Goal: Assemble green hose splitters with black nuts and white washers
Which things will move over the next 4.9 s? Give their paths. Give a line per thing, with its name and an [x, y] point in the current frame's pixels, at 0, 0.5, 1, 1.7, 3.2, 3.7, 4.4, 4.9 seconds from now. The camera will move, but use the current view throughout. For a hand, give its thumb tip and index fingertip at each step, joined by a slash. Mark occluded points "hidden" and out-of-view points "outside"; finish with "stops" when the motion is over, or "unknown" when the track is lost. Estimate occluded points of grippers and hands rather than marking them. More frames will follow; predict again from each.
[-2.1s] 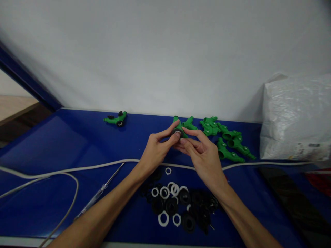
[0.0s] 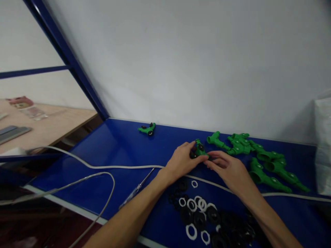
green hose splitter with black nut and knobs: [199, 149] [177, 143] [155, 141] stops
green hose splitter body: [217, 141] [217, 141] [217, 141] [222, 148] [197, 145] [199, 146] [204, 148] [207, 153]
left hand: [208, 154]/[200, 142] [172, 139]/[174, 134] [189, 145]/[190, 145] [192, 144]/[192, 147] [200, 135]/[198, 131] [207, 142]/[203, 135] [205, 145]/[201, 136] [215, 154]/[212, 149]
right hand: [203, 160]/[206, 156] [209, 155]/[206, 153] [224, 149]/[219, 146] [224, 153]/[222, 150] [204, 177]/[208, 178] [234, 247]/[220, 221] outside/[219, 230] [222, 163]/[218, 152]

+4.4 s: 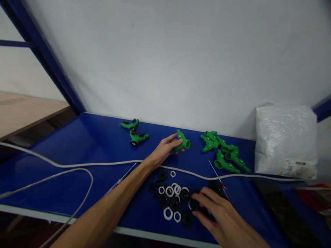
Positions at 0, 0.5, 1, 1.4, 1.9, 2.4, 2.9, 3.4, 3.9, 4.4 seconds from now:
green hose splitter body: [181, 142] [183, 145] [184, 148] [183, 148] [183, 150] [183, 146] [183, 144] stops
left hand: [183, 139]/[180, 133] [189, 146]/[188, 143] [188, 146]/[190, 143] [184, 146]/[183, 139] [187, 149]/[185, 142] [186, 149]/[185, 140] [184, 147]/[187, 139] [183, 148]/[188, 137] [184, 149]/[188, 135] [186, 147]/[186, 137]
right hand: [203, 223]/[190, 208] [193, 152]/[192, 144] [190, 149]/[190, 142] [191, 148]/[187, 143] [190, 148]/[183, 145] [189, 148]/[184, 144] [189, 148]/[183, 142] [190, 147]/[186, 144] [191, 147]/[188, 149] [190, 146]/[189, 149]

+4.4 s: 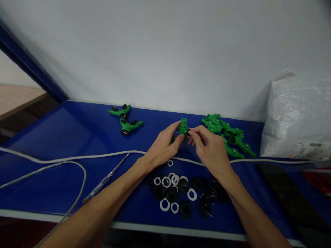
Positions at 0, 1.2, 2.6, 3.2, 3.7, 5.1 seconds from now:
green hose splitter body: [183, 130] [182, 133] [176, 129] [174, 130] [173, 131] [176, 131]
left hand: [184, 135]/[185, 123] [184, 129]/[185, 121] [189, 132]/[186, 121] [182, 126]/[179, 122] [181, 123]/[176, 122] [184, 126]/[183, 127]
right hand: [189, 133]/[188, 136] [189, 132]/[194, 127] [187, 134]/[188, 137] [219, 236]/[197, 223] [224, 226]/[216, 209] [216, 204]/[208, 199]

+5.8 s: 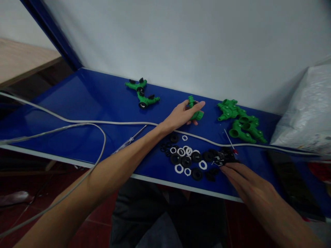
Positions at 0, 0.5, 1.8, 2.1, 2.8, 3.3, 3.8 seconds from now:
green hose splitter body: [194, 110] [195, 110] [198, 112] [198, 113] stops
left hand: [205, 102]/[202, 106] [206, 102]/[203, 107] [207, 102]/[202, 113] stops
right hand: [240, 183]/[217, 170] [225, 166]/[221, 168] [207, 107]/[206, 109] [206, 107]/[204, 111] [205, 111]/[203, 111] [208, 112]/[199, 114] [207, 113]/[200, 112]

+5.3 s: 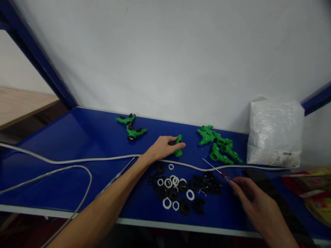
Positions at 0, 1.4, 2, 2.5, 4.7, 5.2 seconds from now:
green hose splitter body: [178, 145] [175, 150] stops
screwdriver with red and clear purple handle: [223, 175] [197, 132] [190, 131] [189, 135] [187, 143] [186, 143]
left hand: [185, 144]/[182, 142] [182, 153]/[184, 147] stops
right hand: [230, 182]/[232, 182] [198, 128]/[198, 129] [191, 132]/[187, 129] [189, 133]/[195, 136] [192, 143]/[191, 139] [190, 141]/[187, 140]

